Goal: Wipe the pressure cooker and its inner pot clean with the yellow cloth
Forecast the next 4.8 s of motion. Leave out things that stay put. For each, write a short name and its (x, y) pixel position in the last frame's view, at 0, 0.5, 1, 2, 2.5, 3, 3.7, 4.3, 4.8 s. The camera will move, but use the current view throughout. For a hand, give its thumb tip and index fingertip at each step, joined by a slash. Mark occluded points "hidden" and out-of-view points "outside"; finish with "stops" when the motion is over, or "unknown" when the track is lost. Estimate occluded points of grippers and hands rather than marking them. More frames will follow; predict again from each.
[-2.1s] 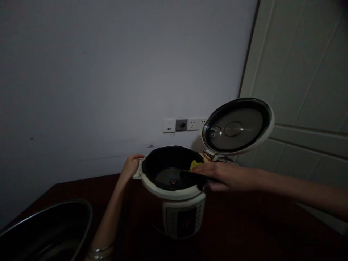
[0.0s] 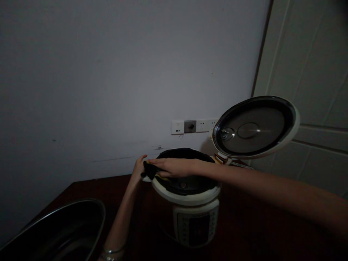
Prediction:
yellow cloth with dark backing: (153, 171) (184, 150) (204, 165) (188, 130) (212, 151) (210, 149) (220, 163) (199, 192) (136, 179)
left hand: (147, 162)/(148, 155) (147, 162)/(147, 155) (147, 162)/(149, 155) (188, 134)/(185, 131) (215, 156)/(208, 159) (219, 160)/(211, 160) (226, 182)/(224, 180) (194, 221)/(210, 201) (130, 190)/(138, 181)
right hand: (158, 174)/(148, 165) (188, 153)/(182, 153) (200, 162)/(200, 160) (238, 171)/(230, 172) (225, 219)/(218, 189) (221, 222)/(218, 189) (223, 223)/(218, 190) (226, 221)/(221, 190) (231, 196)/(231, 172)

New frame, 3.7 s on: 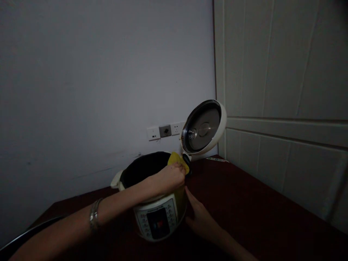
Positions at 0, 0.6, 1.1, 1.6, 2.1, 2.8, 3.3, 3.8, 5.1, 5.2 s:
yellow cloth with dark backing: (179, 162) (156, 191) (103, 188) (120, 171) (121, 172) (119, 174) (120, 201) (134, 227) (140, 155) (142, 154)
left hand: (182, 178)/(183, 177) (149, 217)/(163, 197) (95, 200)/(106, 191) (118, 180)/(126, 174) (119, 179)/(126, 164) (119, 179)/(125, 169) (118, 226)/(126, 198) (124, 232)/(137, 226) (118, 177)/(119, 194) (117, 178)/(120, 192)
right hand: (186, 215)/(183, 186) (190, 213)/(186, 186) (186, 190)/(182, 170) (184, 189)/(181, 171) (185, 188)/(181, 171) (185, 189)/(181, 171) (185, 188)/(181, 171) (153, 218)/(128, 192) (150, 155)/(145, 157) (153, 154)/(148, 156)

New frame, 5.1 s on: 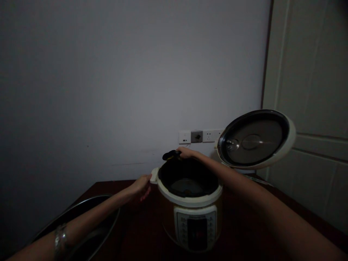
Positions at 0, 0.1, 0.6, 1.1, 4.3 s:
yellow cloth with dark backing: (172, 154) (174, 154) (196, 156) (207, 157) (265, 234)
left hand: (155, 171)/(154, 188) (154, 172)/(155, 186) (155, 173)/(155, 187) (153, 173)/(156, 183) (153, 176)/(151, 180)
right hand: (183, 157)/(177, 158) (185, 157)/(179, 158) (203, 160)/(200, 159) (214, 166)/(210, 166) (269, 230)/(262, 222)

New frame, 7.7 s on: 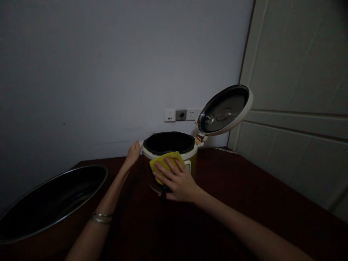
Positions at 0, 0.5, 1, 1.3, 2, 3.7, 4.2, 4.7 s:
yellow cloth with dark backing: (165, 167) (168, 172) (175, 186) (157, 167) (157, 170) (195, 171) (191, 182) (185, 197)
left hand: (138, 143)/(143, 143) (138, 143)/(143, 142) (138, 144)/(142, 142) (138, 144)/(142, 141) (138, 144)/(144, 143) (138, 143)/(143, 142) (138, 143)/(143, 142) (139, 140)/(130, 134)
right hand: (165, 196)/(155, 175) (173, 191)/(161, 182) (183, 199)/(169, 199) (157, 186)/(149, 173) (158, 181)/(150, 172) (190, 172)/(193, 162) (193, 167)/(185, 168) (188, 184)/(184, 183)

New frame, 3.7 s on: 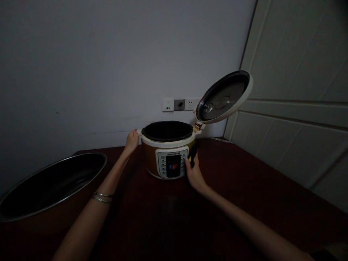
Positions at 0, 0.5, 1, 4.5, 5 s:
yellow cloth with dark backing: (192, 157) (188, 167) (182, 180) (163, 183) (182, 188)
left hand: (136, 131)/(140, 131) (136, 131)/(141, 130) (137, 127)/(127, 122) (164, 176)/(167, 175) (173, 184)/(176, 181)
right hand: (187, 158)/(190, 149) (191, 153)/(182, 154) (186, 169)/(182, 168) unknown

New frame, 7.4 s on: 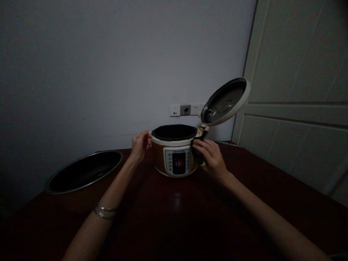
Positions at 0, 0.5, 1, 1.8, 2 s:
yellow cloth with dark backing: (198, 150) (191, 150) (167, 157) (163, 160) (173, 172)
left hand: (149, 132)/(151, 140) (142, 132)/(140, 130) (151, 134)/(147, 131) stops
right hand: (198, 157)/(193, 148) (194, 152)/(195, 135) (171, 170)/(162, 160) (166, 170)/(159, 164) (175, 183)/(168, 178)

